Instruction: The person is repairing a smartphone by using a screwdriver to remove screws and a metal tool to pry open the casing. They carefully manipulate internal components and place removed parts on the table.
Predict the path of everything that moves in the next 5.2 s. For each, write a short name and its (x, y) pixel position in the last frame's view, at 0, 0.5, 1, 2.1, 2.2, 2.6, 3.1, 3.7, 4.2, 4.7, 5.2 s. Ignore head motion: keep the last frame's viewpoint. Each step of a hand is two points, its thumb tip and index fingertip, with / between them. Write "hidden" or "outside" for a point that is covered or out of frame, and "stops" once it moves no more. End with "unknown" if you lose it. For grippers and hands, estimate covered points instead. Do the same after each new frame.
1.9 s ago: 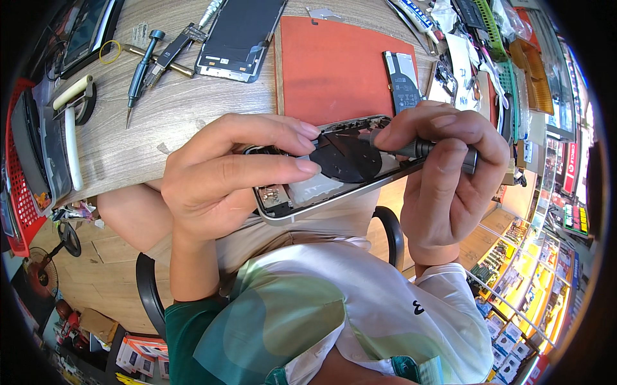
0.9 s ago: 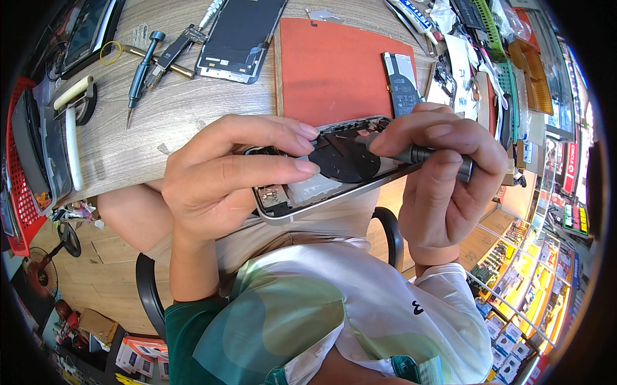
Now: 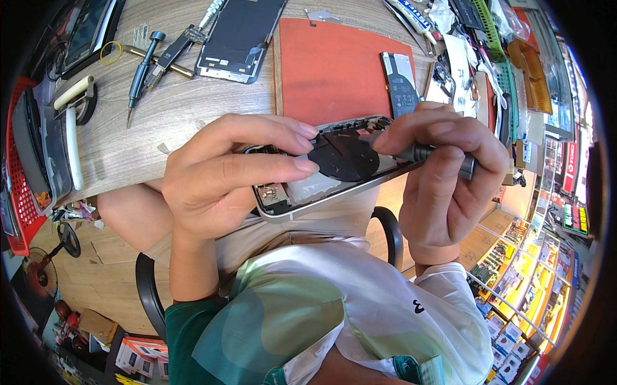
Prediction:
opened smartphone chassis: (332, 167) (332, 166) (330, 167) (338, 168) (339, 168) (339, 169) (339, 170) (337, 152) stops
gray-green precision screwdriver: (421, 153) (423, 157) (421, 158) (396, 36) stops
metal tweezers: (407, 27) (407, 27) (407, 27) (407, 27) (407, 27) (407, 27) (434, 20) (468, 90) (470, 56) (534, 79) (459, 69)
left hand: (289, 185)/(298, 164) (292, 187)/(299, 165) (287, 186)/(296, 165) (291, 222)/(295, 166) (294, 233)/(296, 167) (293, 225)/(295, 167) (298, 205)/(295, 168) (297, 157)/(290, 149) (296, 166)/(283, 153) (295, 167)/(285, 147) (301, 178)/(287, 149)
right hand: (444, 156)/(434, 123) (434, 159)/(426, 128) (439, 160)/(427, 127) (394, 31)/(402, 19) (401, 27)/(408, 16) (409, 29)/(411, 16) (409, 26)/(413, 20) (467, 109)/(469, 83) (482, 77)/(469, 55) (524, 94)/(497, 31) (429, 91)/(413, 68)

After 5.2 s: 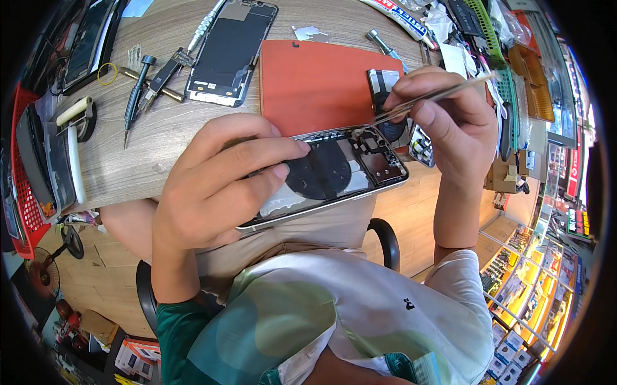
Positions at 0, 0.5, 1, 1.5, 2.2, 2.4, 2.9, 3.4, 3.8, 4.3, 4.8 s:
metal tweezers: (429, 98) (394, 116) (390, 115) (392, 112) (384, 114) (382, 110) (382, 108) (383, 106) (381, 106) (379, 104) (407, 106)
left hand: (282, 202)/(270, 173) (285, 201)/(270, 174) (285, 201)/(271, 173) (284, 208)/(270, 172) (275, 235)/(276, 171) (276, 233)/(276, 166) (275, 232)/(277, 165) (274, 208)/(284, 157) (274, 199)/(285, 156) (289, 201)/(283, 152) (293, 197)/(285, 151)
right hand: (416, 110)/(400, 86) (370, 143)/(372, 111) (365, 141)/(368, 120) (367, 135)/(364, 111) (363, 138)/(366, 122) (361, 136)/(364, 117) (359, 136)/(359, 113) (360, 136)/(355, 109) (357, 134)/(350, 111) (356, 131)/(350, 108) (375, 130)/(363, 107)

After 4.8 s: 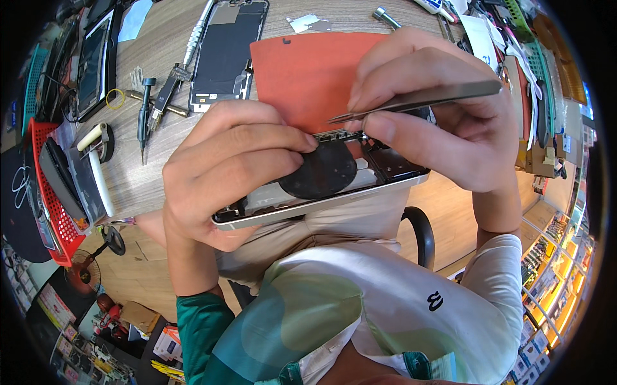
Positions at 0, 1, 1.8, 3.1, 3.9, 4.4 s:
metal tweezers: (419, 99) (421, 150) (408, 153) (421, 177) (427, 45) (427, 40)
left hand: (299, 208)/(290, 158) (295, 206)/(292, 158) (294, 217)/(292, 155) (285, 220)/(287, 155) (296, 206)/(287, 159) (293, 187)/(287, 164)
right hand: (384, 130)/(364, 106) (407, 167)/(374, 131) (394, 170)/(367, 139) (393, 173)/(355, 151) (435, 63)/(429, 37) (436, 92)/(440, 71)

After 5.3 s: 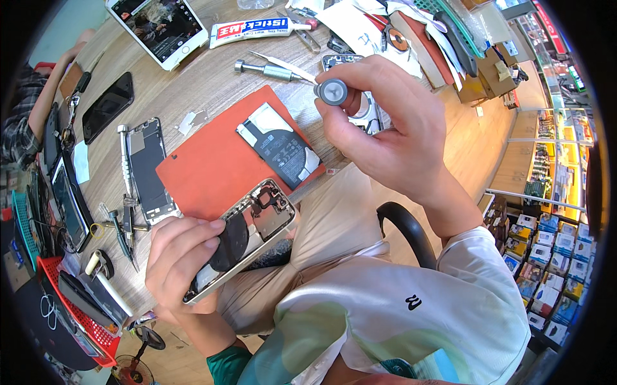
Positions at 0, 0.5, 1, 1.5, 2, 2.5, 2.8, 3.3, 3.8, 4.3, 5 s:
gray-green precision screwdriver: (275, 71) (275, 71) (275, 71) (283, 33) (261, 214) (257, 219) (260, 218) (262, 217) (233, 227) (242, 227) (258, 224)
dark gray precision screwdriver: (330, 91) (337, 101) (314, 110) (292, 119) stops
left hand: (229, 264)/(209, 242) (230, 260)/(212, 241) (229, 273)/(214, 238) (233, 268)/(218, 239) (233, 272)/(218, 236) (231, 274)/(219, 237) stops
right hand: (333, 104)/(329, 84) (328, 110)/(327, 83) (313, 98)/(292, 85) (290, 48)/(288, 31) (271, 226)/(221, 211) (265, 227)/(215, 216) (267, 229)/(220, 215) (271, 228)/(225, 215) (255, 233)/(221, 231) (258, 232)/(225, 224) (269, 225)/(226, 221)

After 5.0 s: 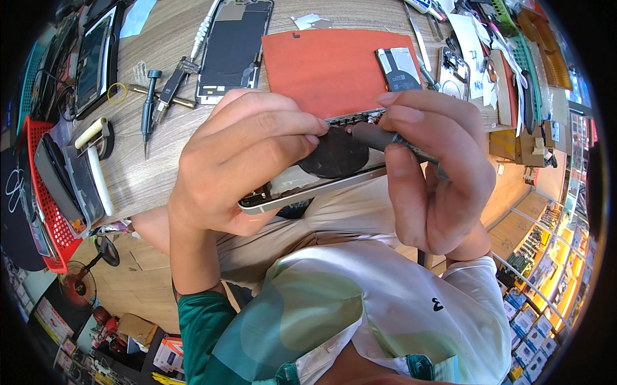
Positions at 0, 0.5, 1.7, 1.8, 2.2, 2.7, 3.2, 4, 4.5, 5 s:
gray-green precision screwdriver: (388, 141) (384, 140) (369, 138) (368, 139) (371, 139) (370, 140) (368, 141) (349, 145) (323, 152) (327, 151)
left hand: (293, 195)/(296, 143) (293, 191)/(300, 139) (291, 194)/(297, 143) (291, 194)/(296, 144) (292, 195)/(298, 144) (299, 191)/(296, 141) (298, 206)/(302, 136) (293, 198)/(303, 139) (298, 192)/(311, 138) (314, 191)/(314, 142)
right hand: (393, 149)/(379, 116) (391, 149)/(377, 116) (386, 152)/(376, 127) (386, 153)/(375, 128) (387, 153)/(376, 127) (385, 152)/(382, 124) (386, 149)/(382, 118) (371, 159)/(361, 132) (353, 157)/(346, 134) (361, 160)/(351, 138)

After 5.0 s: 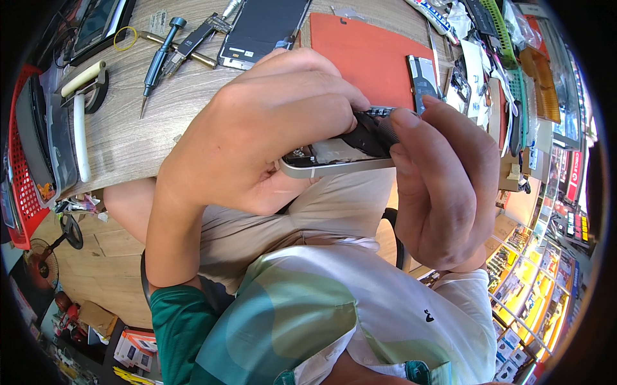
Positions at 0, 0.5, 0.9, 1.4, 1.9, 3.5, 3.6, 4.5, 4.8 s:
opened smartphone chassis: (371, 142) (368, 144) (365, 144) (359, 145) (360, 146) (359, 154) (359, 152) stops
gray-green precision screwdriver: (388, 128) (409, 134) (435, 140) (433, 136) (422, 137) (424, 124) stops
left hand: (332, 177)/(344, 125) (332, 174)/(340, 123) (335, 174)/(346, 124) (333, 174)/(333, 126) (315, 174)/(334, 124) (315, 202)/(329, 123) (316, 199)/(329, 122) (325, 177)/(335, 112) (318, 182)/(333, 111)
right hand: (396, 149)/(412, 120) (417, 148)/(430, 119) (444, 158)/(460, 128) (422, 144)/(450, 122) (435, 148)/(448, 121) (447, 135)/(446, 100) stops

